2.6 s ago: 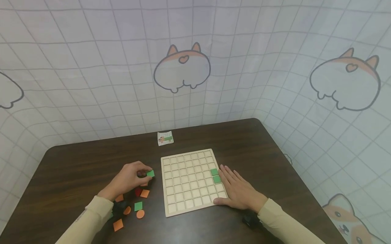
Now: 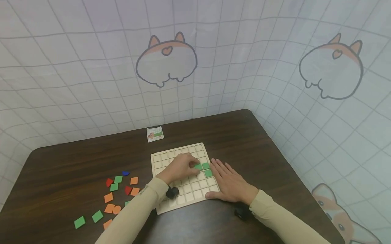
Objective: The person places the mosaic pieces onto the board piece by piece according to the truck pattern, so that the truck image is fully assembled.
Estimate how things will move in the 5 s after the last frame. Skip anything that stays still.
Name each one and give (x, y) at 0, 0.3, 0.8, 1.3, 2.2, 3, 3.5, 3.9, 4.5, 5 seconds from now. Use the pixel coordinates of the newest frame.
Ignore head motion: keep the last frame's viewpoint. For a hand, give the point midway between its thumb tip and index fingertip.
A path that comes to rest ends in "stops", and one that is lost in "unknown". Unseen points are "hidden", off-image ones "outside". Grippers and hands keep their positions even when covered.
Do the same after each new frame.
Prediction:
left hand: (200, 166) (200, 166) (200, 166) (198, 165) (178, 163) (156, 165) (141, 168) (129, 171) (124, 175) (125, 175)

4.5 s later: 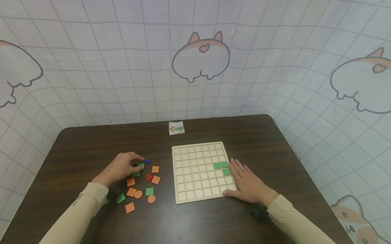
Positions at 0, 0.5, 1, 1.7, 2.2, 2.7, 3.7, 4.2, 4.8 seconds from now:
green square tile: (141, 166) (141, 166) (142, 164) (142, 162) (141, 162) (141, 162) (159, 162) (170, 163) (185, 166)
left hand: (146, 163) (146, 163) (146, 161) (145, 161) (145, 161) (145, 161) (161, 161) (172, 162) (186, 165)

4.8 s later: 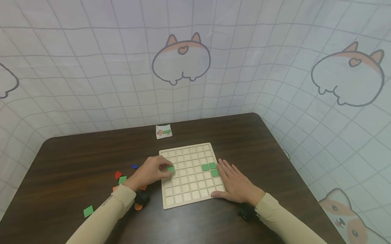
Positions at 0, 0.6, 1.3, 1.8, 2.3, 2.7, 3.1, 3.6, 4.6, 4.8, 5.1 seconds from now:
green square tile: (171, 169) (185, 170) (200, 171) (205, 173) (207, 173) stops
left hand: (174, 169) (187, 169) (201, 170) (206, 171) (208, 172) (208, 172) (208, 172) (205, 171) (179, 166) (174, 165) (165, 165)

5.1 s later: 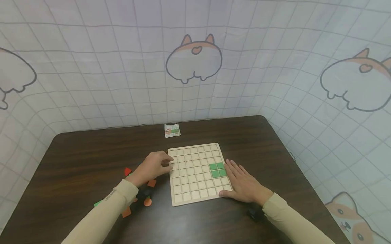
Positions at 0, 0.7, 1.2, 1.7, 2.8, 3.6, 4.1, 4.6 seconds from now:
green square tile: (132, 176) (132, 176) (132, 176) (132, 176) (134, 176) (136, 173) (142, 168) (149, 166)
left hand: (174, 163) (153, 163) (144, 168) (137, 172) (139, 174) (141, 171) (146, 166) (152, 164)

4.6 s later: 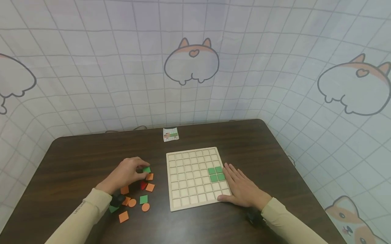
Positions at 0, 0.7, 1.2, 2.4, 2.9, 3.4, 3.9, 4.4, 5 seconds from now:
green square tile: (147, 170) (155, 169) (165, 170) (185, 170) (194, 169) (200, 169) (203, 170) stops
left hand: (150, 168) (159, 168) (168, 168) (188, 168) (197, 167) (201, 167) (205, 168) stops

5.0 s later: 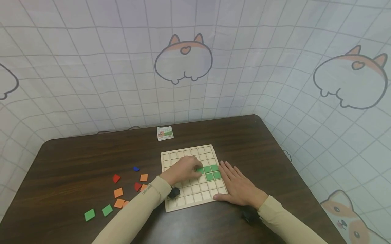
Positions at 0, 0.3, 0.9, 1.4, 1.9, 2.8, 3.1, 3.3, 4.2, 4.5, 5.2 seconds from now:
green square tile: (140, 201) (140, 201) (140, 201) (140, 201) (140, 201) (140, 201) (139, 201) (139, 201) (140, 196) (145, 192) (166, 182)
left hand: (201, 168) (199, 167) (179, 163) (163, 167) (152, 178) (141, 197) (141, 198) (141, 199) (141, 195) (146, 190) (168, 180)

